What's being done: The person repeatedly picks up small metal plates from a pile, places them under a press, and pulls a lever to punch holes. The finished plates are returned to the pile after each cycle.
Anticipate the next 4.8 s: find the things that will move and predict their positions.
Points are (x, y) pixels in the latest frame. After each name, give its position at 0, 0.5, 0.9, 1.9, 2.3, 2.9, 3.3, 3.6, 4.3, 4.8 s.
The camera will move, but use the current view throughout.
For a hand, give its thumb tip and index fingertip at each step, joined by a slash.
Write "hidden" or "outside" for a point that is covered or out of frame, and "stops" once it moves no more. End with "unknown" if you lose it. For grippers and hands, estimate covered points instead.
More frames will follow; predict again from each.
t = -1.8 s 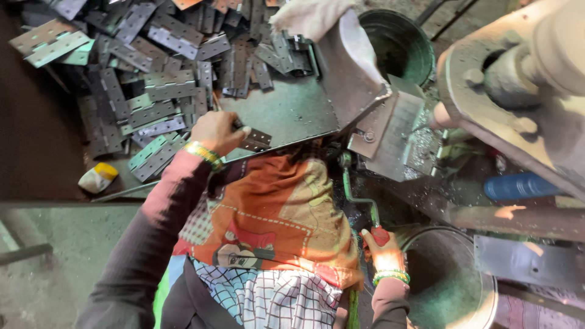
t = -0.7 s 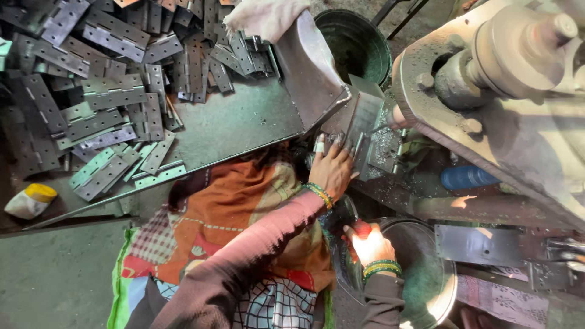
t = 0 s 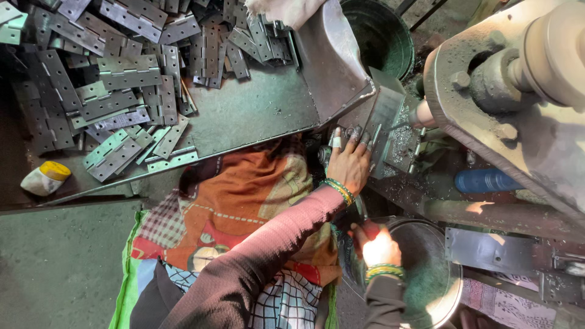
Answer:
steel hinge with holes: (373, 140) (374, 138) (374, 138) (381, 117) (382, 110) (381, 123) (376, 164) (375, 155) (374, 136) (374, 134)
bent lever with red handle: (369, 228) (370, 227) (354, 230) (351, 231) (367, 228) (368, 225) (368, 222) (364, 222) (369, 225) (372, 226)
left hand: (364, 164)/(366, 147) (364, 161)/(368, 143) (363, 159)/(367, 143) (363, 141)/(371, 127) (371, 136)/(375, 122) (381, 162)/(375, 127) (360, 170)/(371, 165) (383, 159)/(384, 143) (367, 165)/(369, 138) (369, 162)/(370, 138)
right hand: (354, 225)/(370, 231) (354, 227)/(364, 234) (340, 224)/(350, 228) (341, 227)/(355, 230) (351, 228)/(365, 236) (352, 223)/(359, 232) (352, 220)/(366, 230) (350, 221)/(365, 225) (354, 225)/(369, 228) (357, 228)/(368, 234)

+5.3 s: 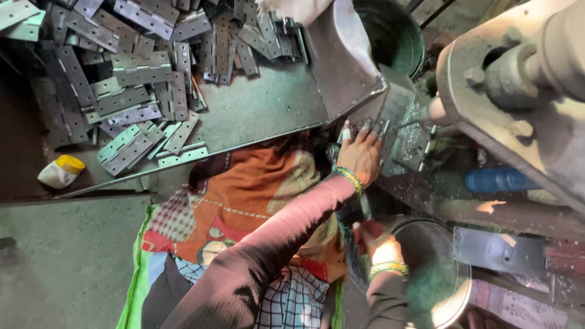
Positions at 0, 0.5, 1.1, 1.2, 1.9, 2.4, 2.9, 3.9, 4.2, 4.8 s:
steel hinge with holes: (384, 131) (385, 132) (389, 122) (390, 123) (392, 112) (394, 106) hidden hidden hidden hidden
bent lever with red handle: (372, 228) (361, 228) (362, 228) (366, 228) (378, 226) (363, 228) (369, 221) (309, 193) stops
small bunch of shiny hinges: (129, 149) (129, 149) (129, 149) (129, 149) (129, 149) (129, 149) (129, 149) (168, 128) (221, 104) (222, 109)
left hand: (374, 160)/(379, 137) (374, 158)/(381, 138) (375, 150)/(381, 131) (375, 151)/(382, 131) (374, 142)/(380, 128) (373, 149)/(382, 134) (359, 156)/(363, 143) (186, 136)/(172, 123) (255, 112)/(237, 101) (110, 120)/(51, 97)
right hand: (357, 224)/(365, 230) (352, 224)/(364, 227) (348, 223)/(360, 225) (354, 221)/(362, 226) (360, 225)/(370, 233) (349, 223)/(357, 229) (358, 215)/(370, 221) (256, 180)/(262, 170) (263, 172)/(270, 168) (265, 179)/(270, 174)

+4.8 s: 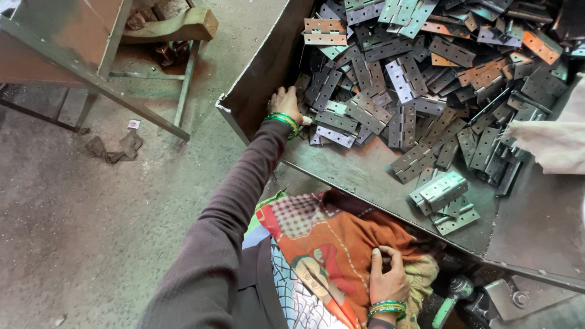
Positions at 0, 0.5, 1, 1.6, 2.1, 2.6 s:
bunch of dark steel hinges: (336, 126) (364, 143) (413, 181) stops
few dark steel hinges: (313, 90) (313, 90) (313, 90) (348, 137) (344, 174) (315, 178)
left hand: (309, 122)/(293, 88) (352, 153)/(348, 129) (373, 146)/(367, 117) (352, 153)/(329, 122) (370, 167)/(369, 149) (376, 146)/(357, 122)
right hand: (376, 250)/(382, 250) (373, 245)/(378, 247) (379, 246)/(385, 245) (379, 241)/(385, 243) (392, 243)/(398, 241) (402, 220)/(408, 213)

